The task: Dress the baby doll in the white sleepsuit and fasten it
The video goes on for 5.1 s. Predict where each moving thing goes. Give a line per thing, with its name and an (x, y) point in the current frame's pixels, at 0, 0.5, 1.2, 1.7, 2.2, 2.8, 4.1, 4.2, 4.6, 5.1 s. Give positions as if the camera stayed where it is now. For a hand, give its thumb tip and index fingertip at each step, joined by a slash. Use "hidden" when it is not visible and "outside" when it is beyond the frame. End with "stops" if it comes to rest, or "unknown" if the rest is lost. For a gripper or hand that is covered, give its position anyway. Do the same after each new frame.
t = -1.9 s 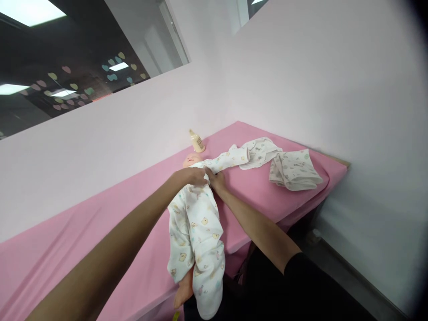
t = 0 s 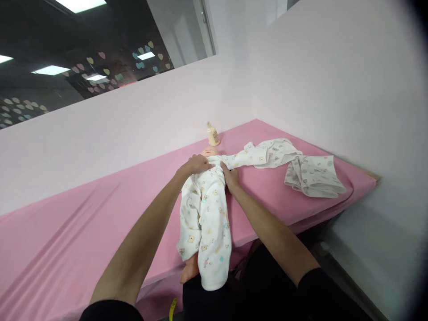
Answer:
baby doll in white patterned sleepsuit: (206, 195) (206, 193) (204, 196) (201, 195) (198, 198) (196, 196) (204, 198) (205, 198) (205, 196) (211, 196)
left hand: (215, 166)/(203, 171) (201, 166)/(196, 168) (185, 229)/(185, 227) (182, 251)/(178, 241) (169, 272)/(173, 251) (173, 277)/(173, 262) (183, 192)/(188, 193) (185, 196)/(189, 196) (190, 195)/(191, 192) (189, 195)/(191, 191)
right hand: (222, 163)/(223, 162) (222, 163)/(221, 166) (227, 210)/(227, 201) (231, 283)/(207, 271) (230, 279)/(209, 267) (201, 271)/(190, 259) (218, 178)/(216, 178) (221, 181)/(219, 176) (225, 178)/(228, 183) (234, 181)/(234, 186)

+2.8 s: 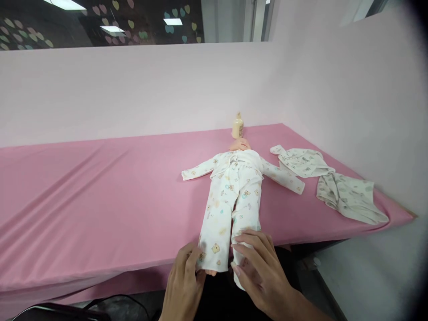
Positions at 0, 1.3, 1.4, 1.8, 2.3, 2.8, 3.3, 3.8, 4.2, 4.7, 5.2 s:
left hand: (199, 263)/(201, 248) (218, 178)/(220, 179) (219, 182)/(221, 182) (221, 182)/(223, 180) (220, 182)/(223, 178) (220, 183)/(224, 181) (223, 182)/(226, 182) (232, 186)/(232, 186) (220, 177)/(224, 175) (215, 174)/(219, 172) (216, 174)/(222, 173)
right hand: (241, 265)/(234, 250) (260, 173)/(255, 172) (259, 176)/(257, 170) (267, 175)/(269, 180) (266, 180)/(263, 185) (263, 193)/(264, 196) (252, 195)/(252, 201) (246, 192)/(242, 195) (263, 177)/(261, 179) (252, 163)/(256, 153) (251, 164)/(250, 159)

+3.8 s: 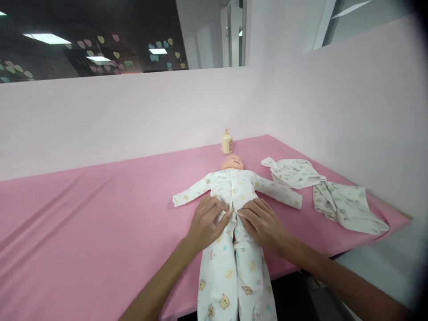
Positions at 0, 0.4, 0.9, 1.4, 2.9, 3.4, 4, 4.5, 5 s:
left hand: (228, 213)/(228, 212) (214, 203)/(219, 199) (208, 199)/(213, 195) (210, 199)/(216, 196) (208, 201)/(212, 198) (221, 171)/(226, 167) (226, 168)/(231, 171) (225, 169)/(228, 172) (222, 166)/(223, 171)
right hand: (244, 217)/(240, 221) (260, 198)/(258, 199) (246, 182)/(249, 170) (245, 182)/(244, 176) (226, 171)/(225, 171) (226, 170)/(229, 170) (231, 166)/(236, 170) (232, 168)/(238, 168) (234, 165)/(240, 170)

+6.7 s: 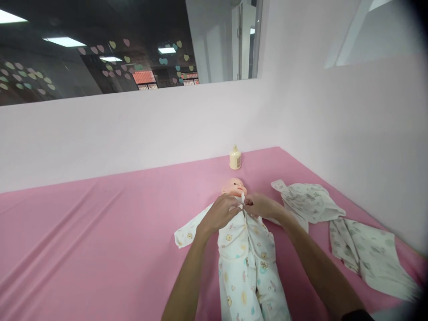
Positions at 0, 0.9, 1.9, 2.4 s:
left hand: (241, 207)/(236, 215) (239, 213)/(237, 215) (242, 222)/(244, 231) (240, 220)/(242, 229)
right hand: (249, 208)/(254, 209) (253, 226)/(253, 231) (253, 226)/(254, 230) (253, 223)/(253, 228)

